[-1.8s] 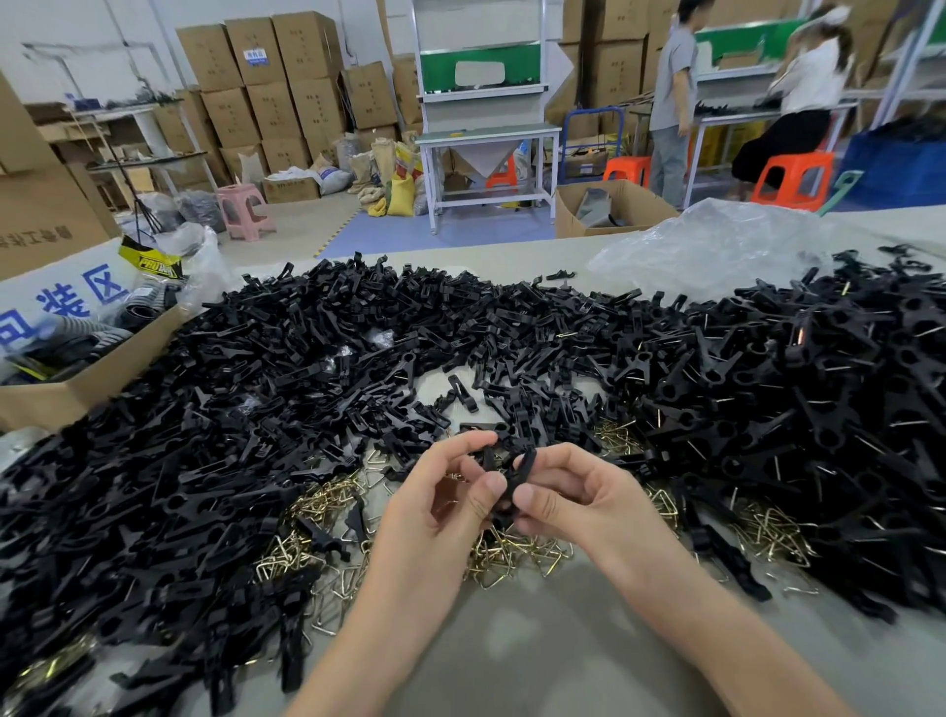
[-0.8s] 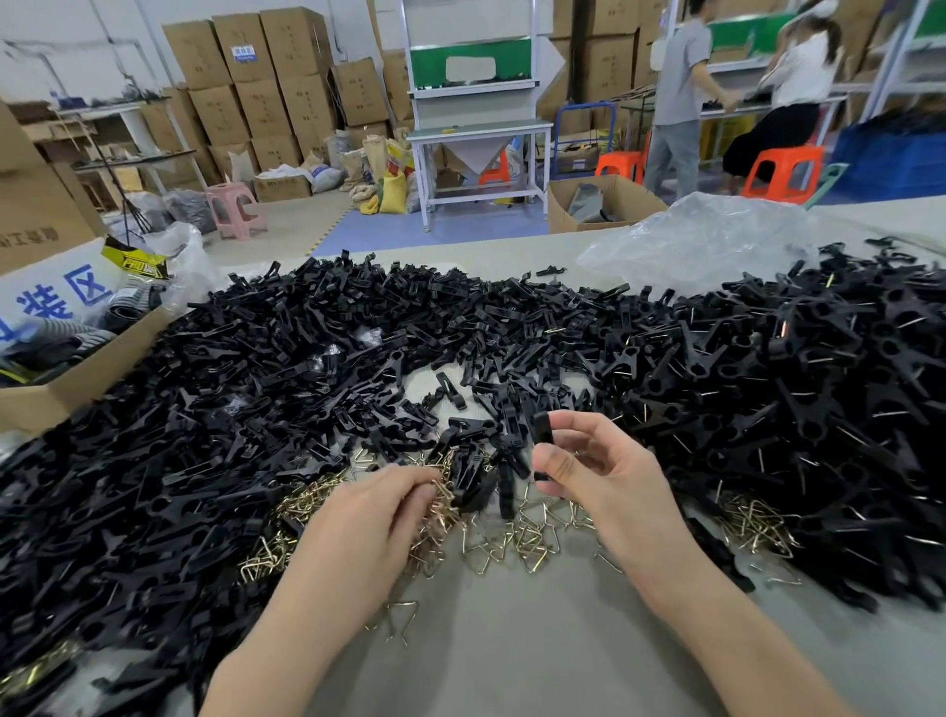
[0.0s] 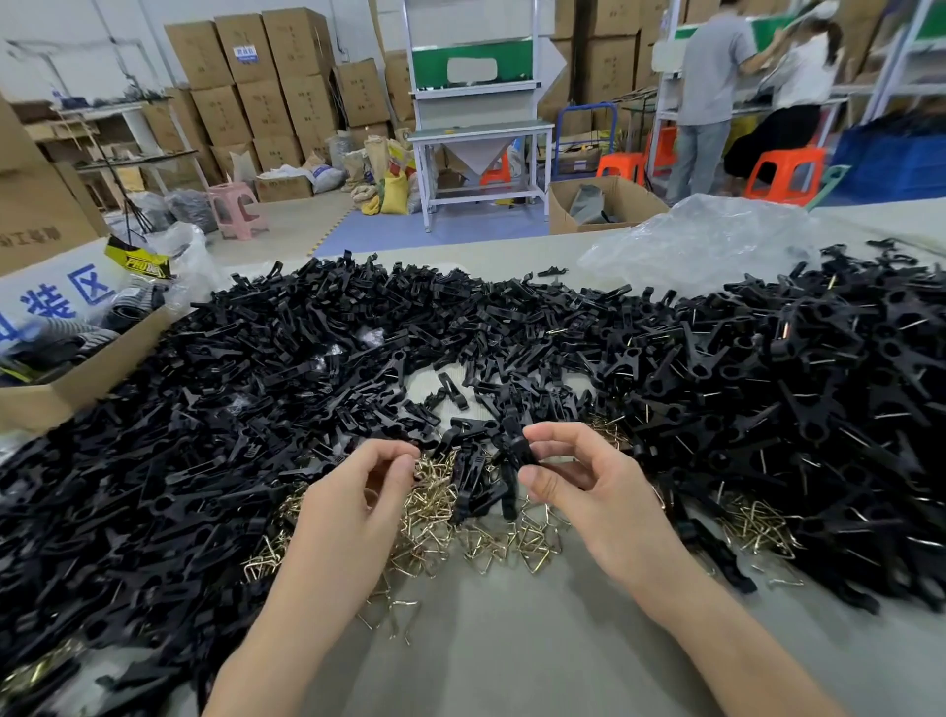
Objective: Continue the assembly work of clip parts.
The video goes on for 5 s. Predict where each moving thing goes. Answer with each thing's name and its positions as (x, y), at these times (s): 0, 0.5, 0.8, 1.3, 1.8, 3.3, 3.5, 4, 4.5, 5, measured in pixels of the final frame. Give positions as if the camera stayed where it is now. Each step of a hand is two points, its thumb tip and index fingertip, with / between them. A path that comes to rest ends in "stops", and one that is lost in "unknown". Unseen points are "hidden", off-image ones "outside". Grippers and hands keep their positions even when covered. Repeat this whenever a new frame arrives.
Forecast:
black plastic clip: (516, 449) (512, 454) (509, 469) (496, 487) (496, 492) (474, 524) (472, 524) (613, 363) hidden hidden
brass wire spring: (418, 461) (395, 455) (449, 465) (473, 493) (476, 502) hidden hidden hidden hidden hidden
left hand: (407, 460)/(422, 464) (382, 455)/(400, 445) (439, 463)/(445, 454) (464, 485)/(467, 491) (463, 481)/(468, 495) (519, 532)/(518, 552) (517, 528)/(522, 544) (492, 477)/(525, 463) (403, 469)/(408, 417) (403, 442)/(427, 404)
right hand: (516, 474)/(523, 434) (510, 479)/(519, 437) (506, 494)/(503, 443) (494, 510)/(479, 461) (507, 507)/(481, 465) (468, 569)/(452, 500) (466, 567)/(449, 493) (601, 394)/(611, 359) (552, 445)/(531, 434) (552, 451)/(530, 440)

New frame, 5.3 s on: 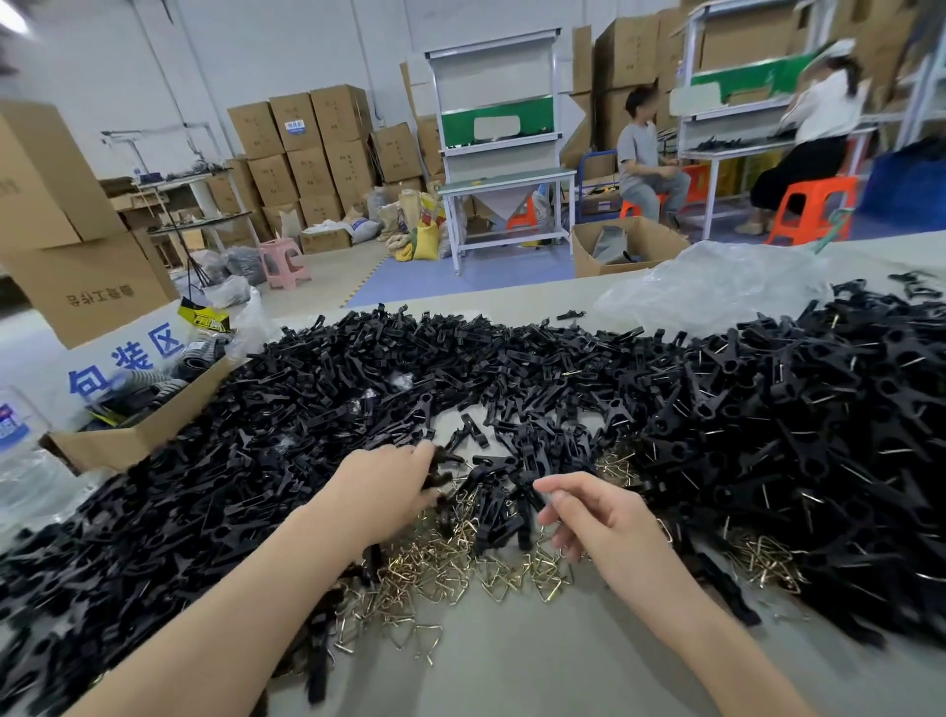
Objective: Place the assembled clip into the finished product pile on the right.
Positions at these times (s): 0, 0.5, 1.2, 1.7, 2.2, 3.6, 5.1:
black plastic clip half: (439, 458) (391, 455) (528, 469) (572, 484) (557, 476) (532, 489) (534, 487)
black plastic clip half: hidden (393, 474) (493, 531) (460, 490) (504, 497) (495, 509) (499, 494)
left hand: (440, 477)/(423, 460) (406, 449)/(401, 475) (510, 495)/(515, 456) (471, 499)/(484, 470) (510, 499)/(521, 480) (512, 498)/(519, 488) (508, 497)/(508, 473)
right hand: (553, 496)/(532, 489) (547, 500)/(524, 487) (550, 470)/(536, 471) (573, 475)/(555, 456) (557, 491)/(546, 448) (529, 508)/(521, 467) (537, 497)/(523, 458)

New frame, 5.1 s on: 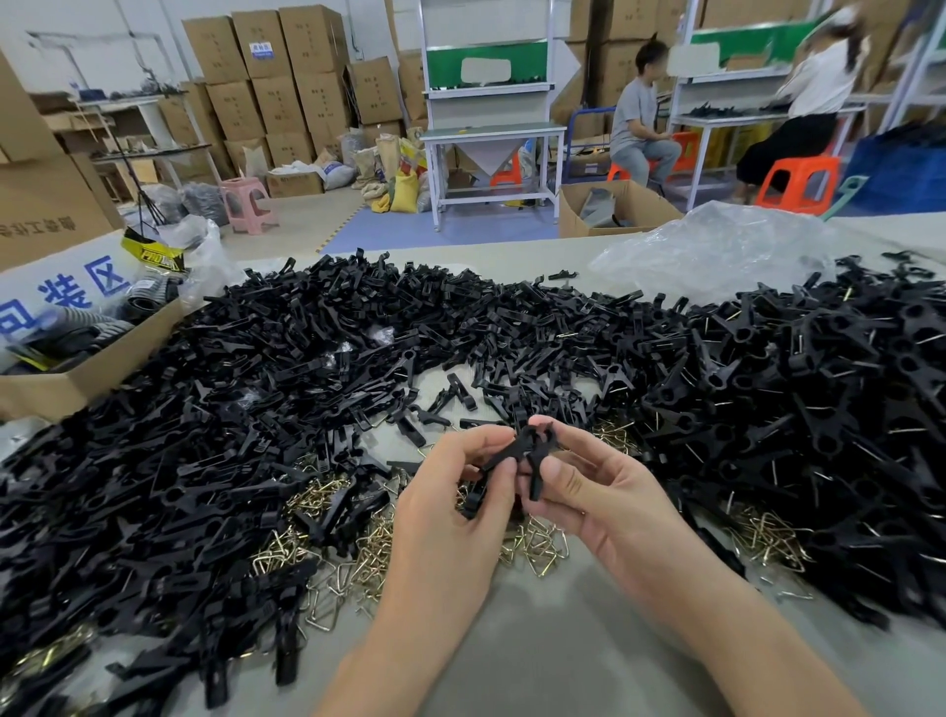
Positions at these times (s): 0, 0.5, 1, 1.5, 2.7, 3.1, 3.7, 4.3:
black plastic clip half: (500, 464) (504, 468) (502, 468) (502, 468) (504, 468) (503, 471) (505, 457) (520, 467)
left hand: (510, 467)/(512, 440) (517, 469)/(519, 443) (512, 468)/(517, 442) (514, 465)/(519, 441) (513, 466)/(520, 442) (515, 468)/(520, 445) (510, 464)/(511, 421) (512, 460)/(520, 447)
right hand: (542, 468)/(524, 424) (538, 475)/(519, 428) (536, 475)/(519, 428) (537, 474)/(518, 427) (539, 472)/(518, 426) (538, 474)/(516, 430) (544, 460)/(515, 455) (545, 465)/(518, 471)

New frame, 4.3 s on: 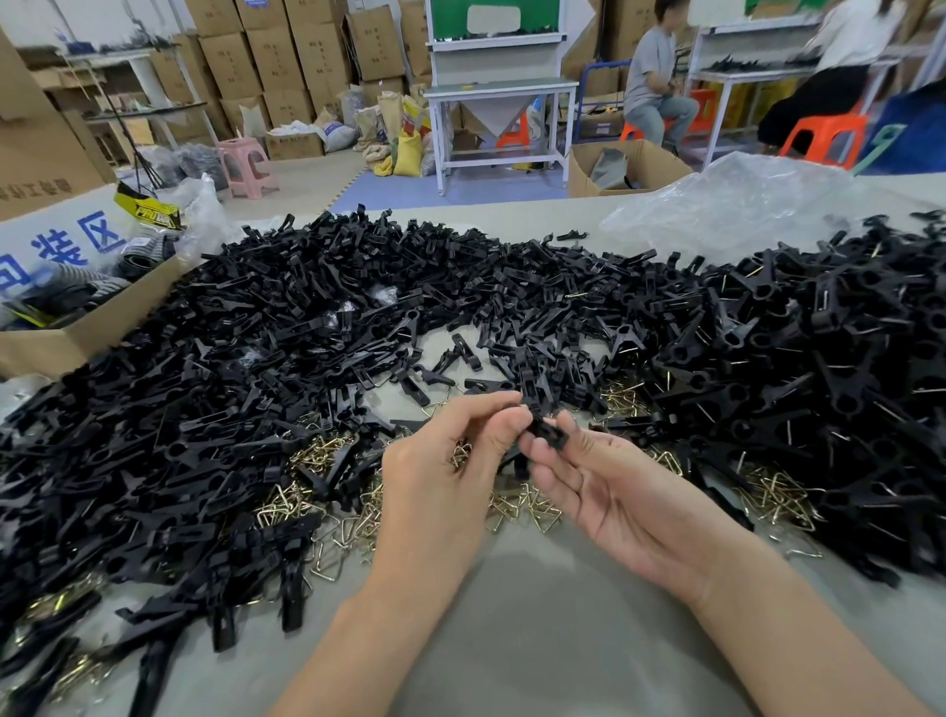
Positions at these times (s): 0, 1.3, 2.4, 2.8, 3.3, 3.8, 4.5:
black plastic clip half: (544, 429) (559, 423) (547, 413) (552, 408) (557, 409) (558, 412) (548, 418)
black plastic clip half: (528, 421) (543, 419) (537, 411) (541, 407) (546, 408) (548, 409) (541, 422)
left hand: (520, 413)/(528, 400) (530, 411)/(541, 423) (481, 445)/(470, 438) (453, 432)/(450, 396) (479, 449)/(479, 452) (473, 424)/(484, 420) (464, 406)/(484, 410)
right hand: (554, 420)/(526, 426) (583, 416)/(528, 400) (531, 438)/(543, 398) (536, 430)/(558, 398) (538, 429)/(559, 398) (538, 432)/(559, 402) (526, 440)/(549, 408)

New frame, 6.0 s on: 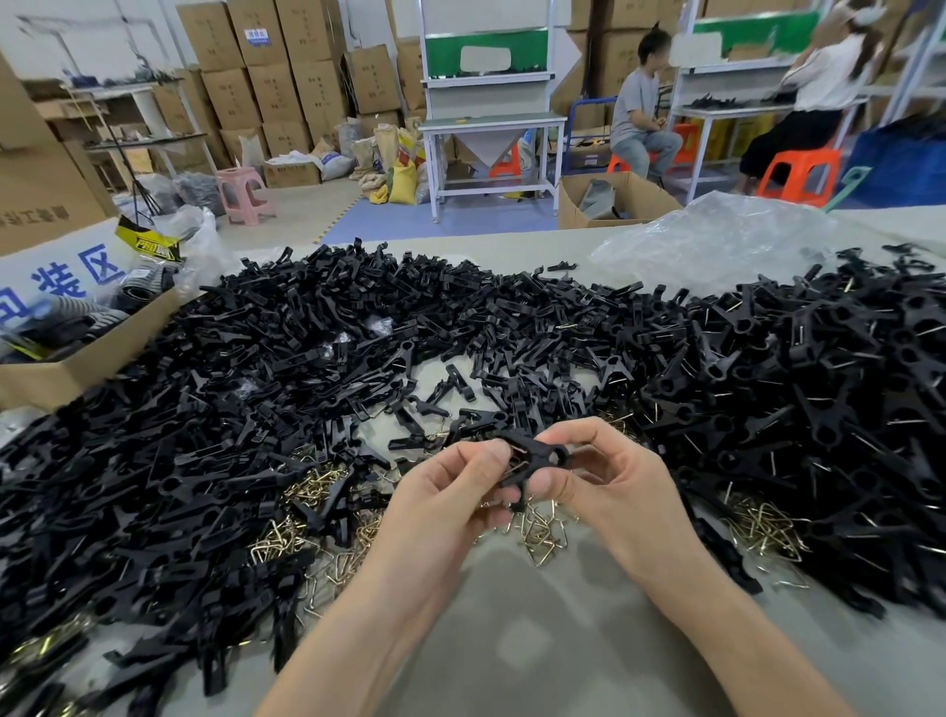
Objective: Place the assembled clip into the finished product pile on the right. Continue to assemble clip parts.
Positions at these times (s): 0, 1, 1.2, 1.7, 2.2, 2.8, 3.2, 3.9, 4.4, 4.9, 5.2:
black plastic clip half: (535, 455) (505, 505) (502, 513) (482, 507) (507, 514) (494, 513) (493, 517) (799, 236) hidden hidden hidden
black plastic clip half: (526, 466) (501, 511) (499, 517) (491, 527) (503, 522) (501, 537) (502, 541) (790, 241) hidden hidden hidden
left hand: (510, 451)/(519, 465) (527, 478)/(545, 503) (536, 468)/(542, 510) (540, 485)/(519, 537) (529, 476)/(572, 495) (550, 493)/(569, 508) (547, 497)/(546, 539) (518, 504)/(461, 533) (422, 495)/(394, 548) (307, 435)/(229, 403) (356, 427)/(282, 400)
right hand: (527, 482)/(537, 443) (503, 512)/(489, 475) (500, 508)/(485, 475) (504, 522)/(476, 471) (492, 526)/(492, 484) (495, 544)/(488, 487) (502, 546)/(477, 478) (816, 223)/(735, 259) (474, 460)/(470, 414) (432, 500)/(454, 438) (436, 499)/(455, 446)

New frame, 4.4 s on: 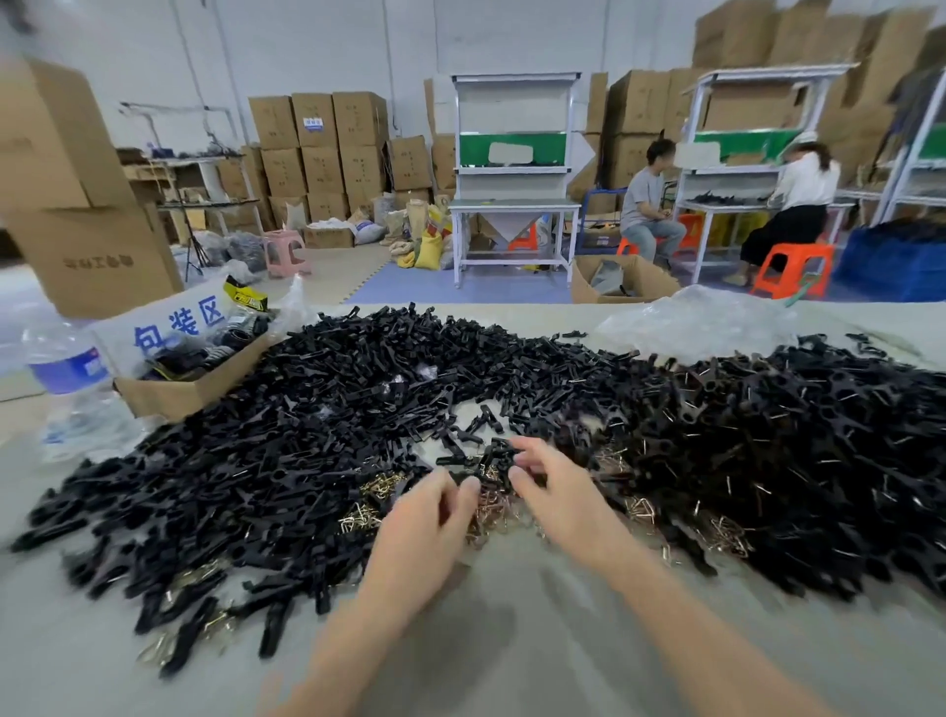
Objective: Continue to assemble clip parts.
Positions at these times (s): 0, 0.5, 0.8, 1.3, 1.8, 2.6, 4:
black plastic clip half: hidden hidden hidden hidden (371, 401) (498, 457) (486, 458)
black plastic clip half: hidden hidden hidden hidden (502, 483) (509, 456) (515, 459)
left hand: (476, 481)/(454, 516) (380, 446)/(316, 422) (412, 446)/(354, 423) (405, 454)/(390, 432) (381, 401)/(358, 399) (518, 460)/(511, 474) (500, 455)/(499, 458)
right hand: (508, 465)/(505, 435) (473, 498)/(488, 457) (476, 498)/(488, 464) (489, 497)/(489, 472) (503, 491)/(497, 465) (525, 480)/(508, 452) (526, 462)/(514, 445)

